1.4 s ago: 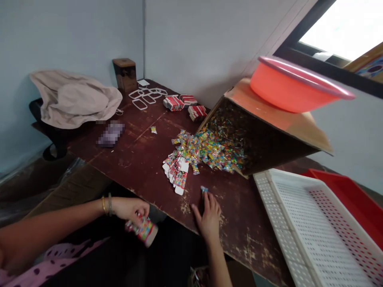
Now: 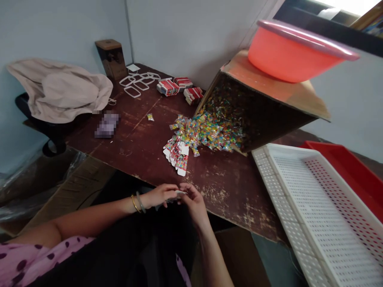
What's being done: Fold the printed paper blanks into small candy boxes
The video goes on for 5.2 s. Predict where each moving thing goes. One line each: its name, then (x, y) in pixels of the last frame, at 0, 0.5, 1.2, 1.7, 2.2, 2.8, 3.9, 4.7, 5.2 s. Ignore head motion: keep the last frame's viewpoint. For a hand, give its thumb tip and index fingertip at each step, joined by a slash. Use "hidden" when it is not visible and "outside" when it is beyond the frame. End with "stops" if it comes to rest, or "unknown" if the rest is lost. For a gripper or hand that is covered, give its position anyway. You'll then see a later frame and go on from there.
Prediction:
colorful printed candy box: (183, 161) (183, 161) (182, 161) (171, 189) (171, 205) (166, 231) (151, 213) (169, 191) (171, 197)
small clear candy packet: hidden hidden hidden hidden hidden hidden hidden (182, 206) (200, 187)
left hand: (180, 192)/(182, 196) (180, 202)/(179, 200) (177, 191)/(179, 192) (177, 200)/(177, 198) (183, 207)/(176, 205) (171, 221)/(171, 219) (148, 216)/(150, 211) (170, 201)/(175, 191) (169, 209)/(178, 199)
right hand: (181, 193)/(178, 188) (183, 194)/(179, 188) (185, 178)/(187, 167) (176, 195)/(175, 188) (181, 198)/(183, 196) (172, 225)/(170, 223) (197, 151)/(199, 146) (185, 210)/(182, 201) (196, 190)/(196, 183)

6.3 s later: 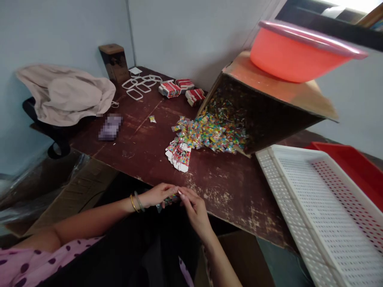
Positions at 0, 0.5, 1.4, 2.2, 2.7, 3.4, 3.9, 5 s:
colorful printed candy box: (169, 200) (178, 208) hidden hidden hidden hidden hidden hidden
colorful printed candy box: (184, 158) (184, 158) (176, 167) (174, 200) (177, 212) (159, 231) (152, 226) (155, 218)
left hand: (179, 188)/(182, 197) (185, 196)/(190, 205) (173, 173)/(177, 176) (186, 208)/(178, 207) (180, 212)/(179, 202) (166, 217)/(172, 209) (159, 226)/(167, 204) (158, 222)/(170, 207)
right hand: (181, 194)/(175, 188) (191, 206)/(187, 197) (182, 178)/(177, 172) (183, 200)/(182, 203) (190, 208)/(189, 213) (167, 215)/(161, 226) (161, 221)/(155, 215) (163, 210)/(159, 209)

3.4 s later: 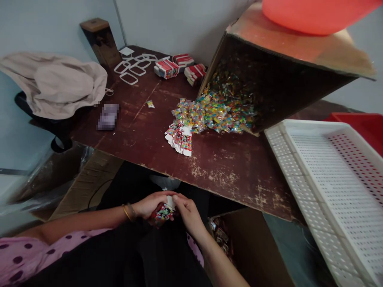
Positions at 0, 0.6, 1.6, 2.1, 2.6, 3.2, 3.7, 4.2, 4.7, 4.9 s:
colorful printed candy box: (164, 212) (157, 208) (159, 200) (156, 201) (172, 186) (188, 171) (184, 177) (184, 179) (180, 179) (192, 194)
small clear candy packet: hidden hidden hidden hidden hidden (227, 160) (197, 170) hidden hidden hidden
left hand: (171, 199)/(178, 192) (165, 207)/(173, 187) (164, 204)/(175, 190) (161, 204)/(173, 190) unknown
right hand: (172, 197)/(167, 208) (167, 203)/(160, 198) (168, 193)/(164, 192) (162, 202)/(155, 195) (238, 122)/(240, 119) (227, 163)/(223, 159) (203, 168)/(201, 168) (189, 178)/(186, 173) (189, 180)/(184, 172) (208, 195)/(202, 186)

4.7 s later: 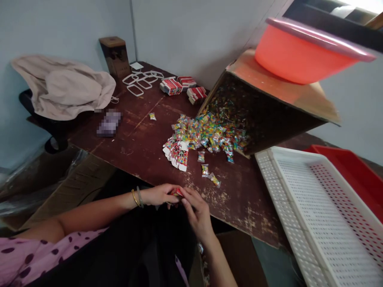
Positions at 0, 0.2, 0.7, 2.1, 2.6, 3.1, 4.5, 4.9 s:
colorful printed candy box: (175, 195) (185, 213) hidden hidden hidden hidden hidden hidden
colorful printed candy box: (183, 157) (183, 157) (183, 154) (169, 199) (165, 217) (155, 229) (173, 203) (171, 199)
small packet with yellow candy: (215, 180) (215, 180) (215, 180) (215, 180) (215, 180) (215, 180) (183, 202) hidden
left hand: (183, 204)/(185, 200) (190, 215)/(194, 210) (174, 189)/(176, 190) (180, 199)/(175, 200) (165, 214)/(171, 206) (164, 217)/(169, 212) (173, 215)/(176, 207) (175, 187)/(177, 203)
right hand: (182, 197)/(178, 187) (200, 214)/(195, 204) (183, 164)/(180, 159) (178, 195)/(178, 192) (177, 209)/(173, 209) (162, 214)/(158, 219) (184, 198)/(183, 199) (184, 198)/(183, 194)

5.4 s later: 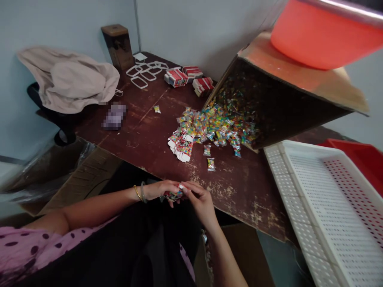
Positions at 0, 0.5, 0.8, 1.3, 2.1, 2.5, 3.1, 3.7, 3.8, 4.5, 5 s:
colorful printed candy box: (174, 195) (222, 252) hidden hidden hidden hidden hidden hidden hidden hidden hidden
colorful printed candy box: (187, 149) (187, 149) (187, 149) (186, 144) (170, 188) (170, 191) (169, 220) (160, 221) (159, 220) (172, 195) (173, 193)
small packet with yellow candy: (211, 164) (211, 164) (211, 164) (211, 164) (211, 164) (211, 164) (211, 164) (211, 164) (211, 164) (183, 190) hidden
left hand: (180, 193)/(186, 194) (185, 220)/(194, 207) (182, 195)/(184, 193) (178, 177)/(181, 178) (182, 192)/(177, 193) (183, 196)/(177, 194) (174, 212)/(175, 214) unknown
right hand: (185, 189)/(180, 185) (214, 227)/(209, 219) (188, 165)/(188, 151) (187, 158)/(187, 148) (177, 183)/(177, 183) (182, 188)/(179, 189) (177, 213)/(176, 207) (166, 213)/(160, 208) (168, 212)/(162, 206) (188, 193)/(187, 191) (184, 188)/(181, 188)

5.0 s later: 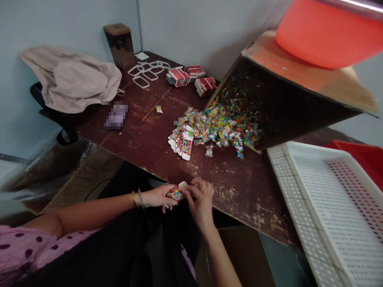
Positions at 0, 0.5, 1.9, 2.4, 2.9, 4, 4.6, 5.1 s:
colorful printed candy box: (175, 194) (176, 193) (215, 244) hidden hidden hidden hidden hidden
colorful printed candy box: (187, 147) (187, 147) (187, 147) (187, 147) (185, 144) (177, 210) (165, 224) (159, 222)
left hand: (180, 204)/(182, 197) (181, 186)/(185, 192) (189, 197)/(195, 200) (172, 165)/(179, 171) (175, 164)/(181, 170) (182, 200)/(182, 189) (172, 216)/(179, 207) (164, 221)/(176, 203)
right hand: (186, 189)/(183, 189) (186, 192)/(185, 185) (213, 224)/(207, 216) (188, 160)/(184, 159) (187, 158)/(183, 157) (190, 201)/(191, 197) (173, 217)/(171, 221) (168, 214)/(162, 208)

